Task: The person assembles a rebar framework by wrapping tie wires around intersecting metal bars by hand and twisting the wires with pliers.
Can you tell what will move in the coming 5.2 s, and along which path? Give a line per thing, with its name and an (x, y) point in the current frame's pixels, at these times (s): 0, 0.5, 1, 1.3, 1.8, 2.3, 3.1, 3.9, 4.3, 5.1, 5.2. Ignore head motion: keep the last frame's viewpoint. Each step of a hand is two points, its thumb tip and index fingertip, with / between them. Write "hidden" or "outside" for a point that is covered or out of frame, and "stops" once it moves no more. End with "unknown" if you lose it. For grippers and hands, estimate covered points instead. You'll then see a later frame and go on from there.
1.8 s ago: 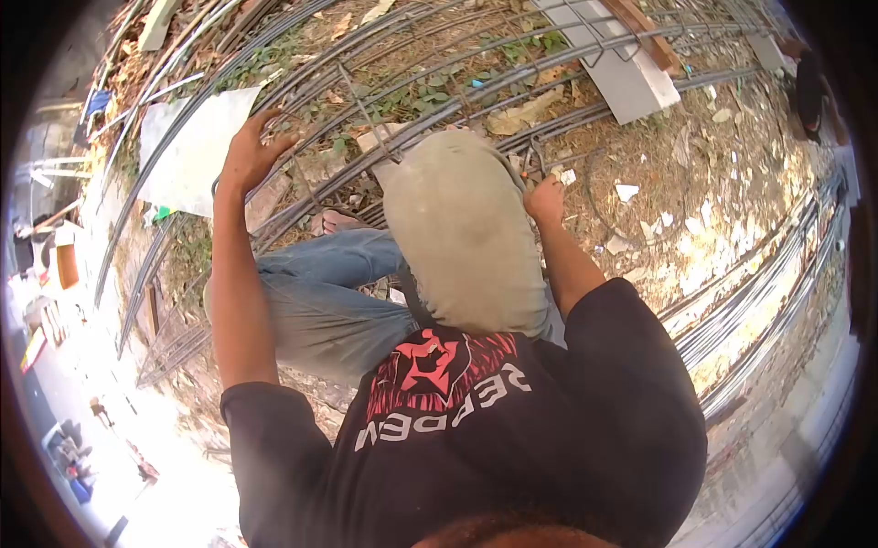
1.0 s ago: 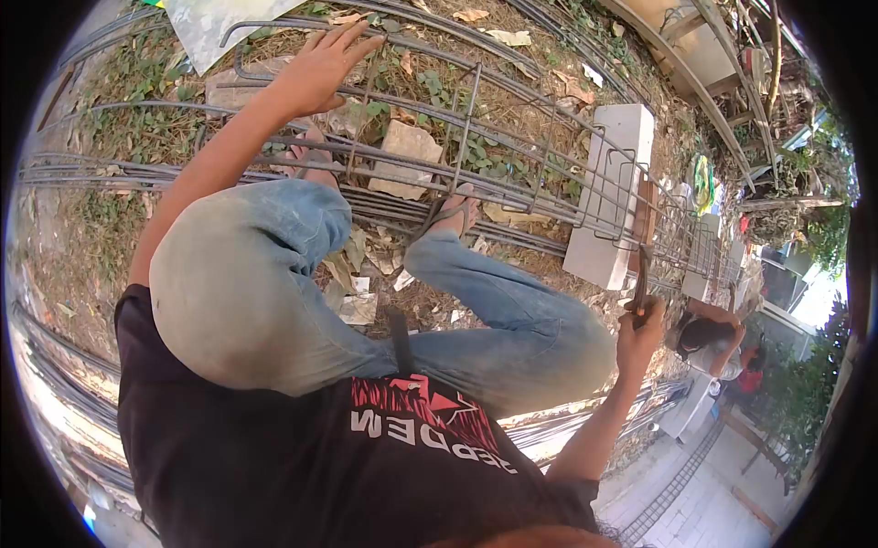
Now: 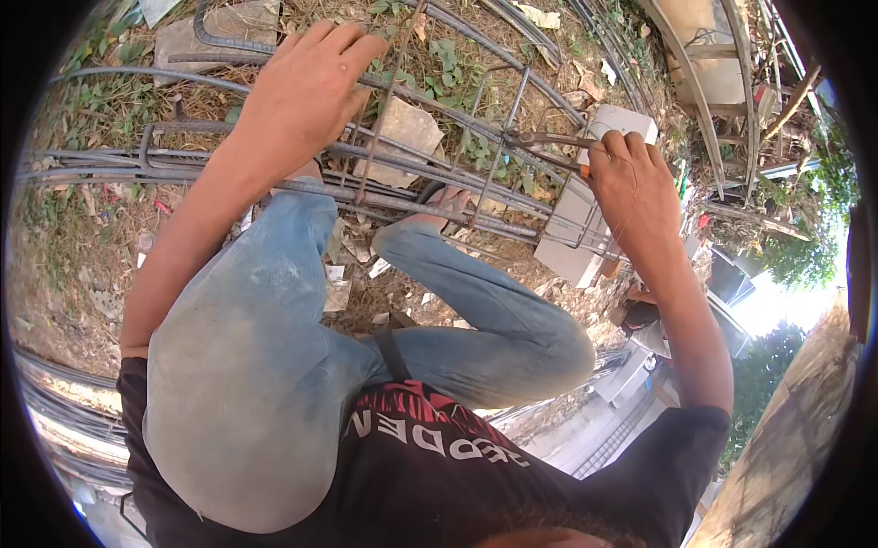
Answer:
orange-and-black handled pliers: (569, 148) (554, 180) (564, 159) (561, 164) (564, 163) (563, 170) (569, 160) (567, 157) (566, 174) (559, 161) (567, 173)
left hand: (348, 93)/(382, 42) (362, 105)/(364, 83) (354, 92)/(353, 76) stops
right hand: (592, 173)/(606, 164) (574, 218)/(585, 180) (591, 189)/(592, 184) (584, 187)/(585, 175) (597, 190)/(604, 148) (586, 209)/(607, 195) (594, 190)/(601, 158) (593, 183)/(601, 157) (583, 187)/(596, 167) (577, 196)/(591, 179) (572, 211)/(586, 197)

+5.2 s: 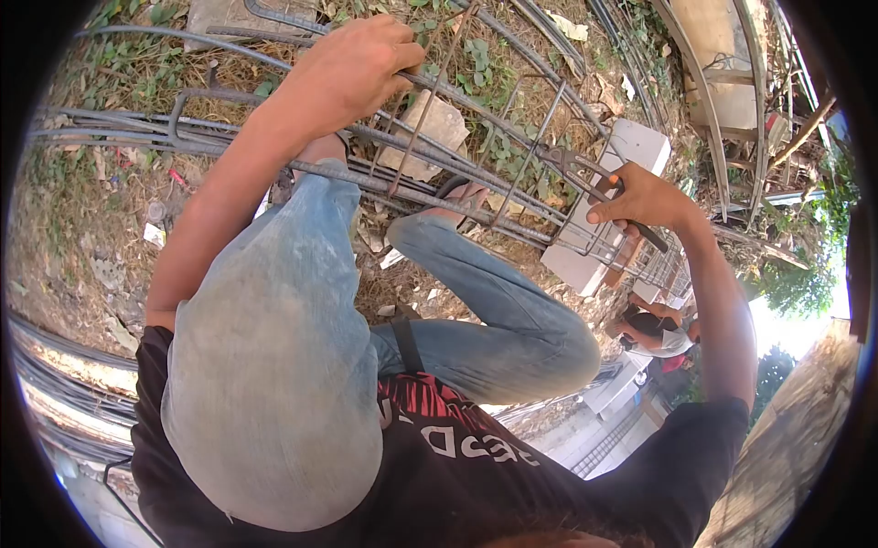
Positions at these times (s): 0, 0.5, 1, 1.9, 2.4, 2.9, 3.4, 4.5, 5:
orange-and-black handled pliers: (593, 181) (602, 179) (594, 185) (522, 228) (590, 227) (539, 211) (538, 199) stops
thin tie wire: hidden hidden hidden hidden hidden hidden outside (628, 432) (544, 517)
left hand: (406, 78)/(405, 63) (412, 77)/(412, 59) (437, 47)/(448, 16) outside (427, 20)/outside (398, 6)/outside (424, 7)/(428, 5) (615, 484)/(642, 469) (531, 533)/(519, 525)
right hand: (595, 217)/(608, 205) (609, 173)/(621, 209) (617, 215)/(624, 191) (533, 273)/(530, 248) (573, 254)/(578, 240) (537, 246)/(539, 239) (565, 230)/(584, 210) (622, 404)/(604, 386) (550, 511)/(549, 503)

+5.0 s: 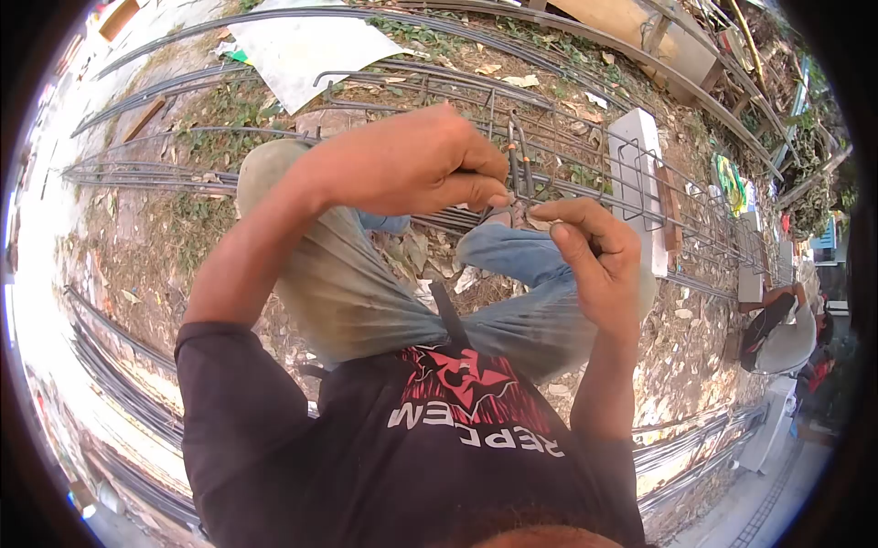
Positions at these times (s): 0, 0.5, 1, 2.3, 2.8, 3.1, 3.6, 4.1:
thin tie wire: (525, 208) (416, 107) (435, 106) (464, 69) (521, 78) (546, 78) (559, 74) (494, 56)
left hand: (498, 201)/(474, 192) (387, 102)/(377, 118) (331, 79)/(315, 91) (434, 61)/(424, 76) (483, 64)/(493, 73) (499, 51)/(509, 65) (511, 66)/(504, 87) (488, 54)/(480, 76)
right hand: (554, 229)/(542, 217) (448, 110)/(450, 111) (439, 106)/(438, 108) (503, 74)/(493, 74) (561, 84)/(551, 82) (584, 91)/(575, 91) (594, 78)/(584, 85) (511, 63)/(508, 51)

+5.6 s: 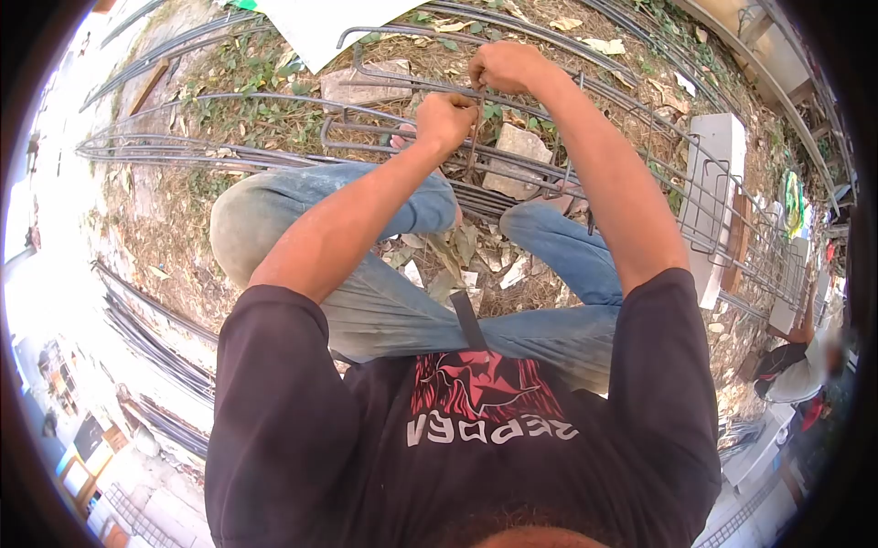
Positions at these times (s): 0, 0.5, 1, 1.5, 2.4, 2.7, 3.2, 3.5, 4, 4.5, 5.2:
thin tie wire: (477, 93) (483, 79) (486, 96) (489, 91) (487, 98) (487, 98) (491, 93) stops
left hand: (480, 113)/(474, 107) (469, 102)/(466, 98) (481, 86)/(468, 87) (483, 88)/(470, 89) (476, 100)/(470, 94) stops
right hand: (492, 79)/(479, 83) (494, 76)/(489, 71) (499, 114)/(497, 115) (494, 102)/(506, 93) (496, 110)/(502, 102) (508, 103)/(493, 102) (513, 99)/(507, 95) (522, 70)/(517, 89) (504, 91)/(504, 103) (516, 99)/(508, 104) (513, 94)/(513, 98)

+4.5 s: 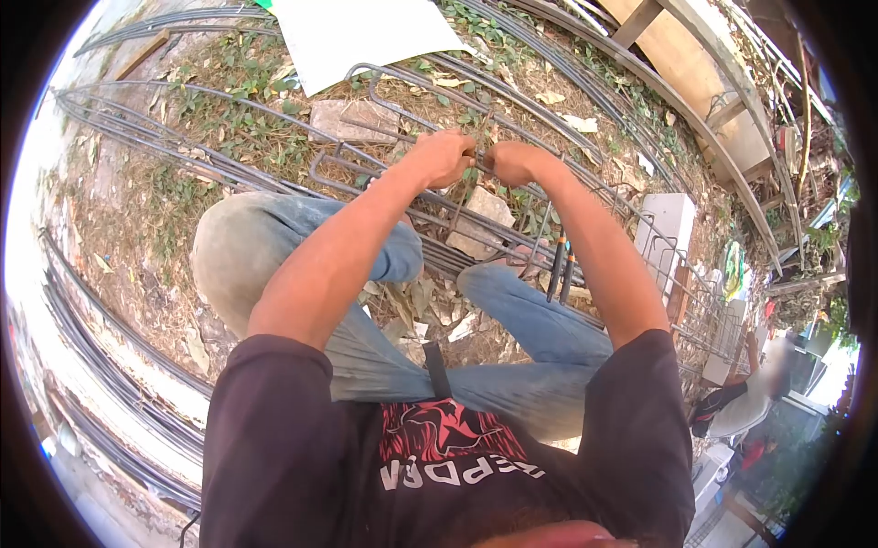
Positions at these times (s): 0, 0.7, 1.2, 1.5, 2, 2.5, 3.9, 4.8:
orange-and-black handled pliers: (562, 260) (562, 260) (562, 260) (562, 260) (562, 260) (562, 260) (563, 245) (557, 119)
left hand: (472, 163)/(467, 157) (473, 160)/(465, 155) (474, 160)/(470, 156) (471, 160)/(465, 156) (469, 160)/(460, 158) (476, 165)/(474, 171) (464, 152)/(471, 159) (446, 140)/(469, 159)
right hand: (503, 170)/(492, 172) (502, 165)/(499, 167) (490, 151)/(489, 147) (486, 150)/(493, 150) (480, 185)/(476, 174) (490, 168)/(490, 162) (547, 244)/(577, 226) (590, 133)/(583, 122)

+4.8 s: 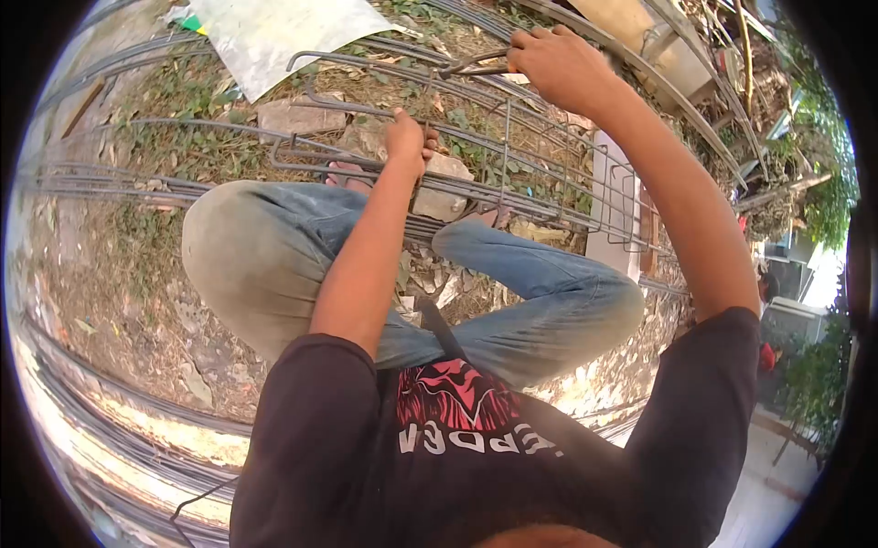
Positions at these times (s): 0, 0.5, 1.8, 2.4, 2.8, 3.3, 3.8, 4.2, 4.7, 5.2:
orange-and-black handled pliers: (497, 62) (452, 89) (473, 105) (472, 113) (469, 114) (454, 99) (459, 136) (460, 97) (474, 116) (481, 124)
right hand: (529, 71)/(521, 64) (478, 84)/(483, 85) (497, 110)/(492, 105) (496, 124)/(485, 114) (496, 119)/(491, 114) (473, 94)/(477, 91) (476, 161)/(478, 135) (498, 100)/(485, 80) (501, 124)/(502, 107) (487, 126)/(507, 141)

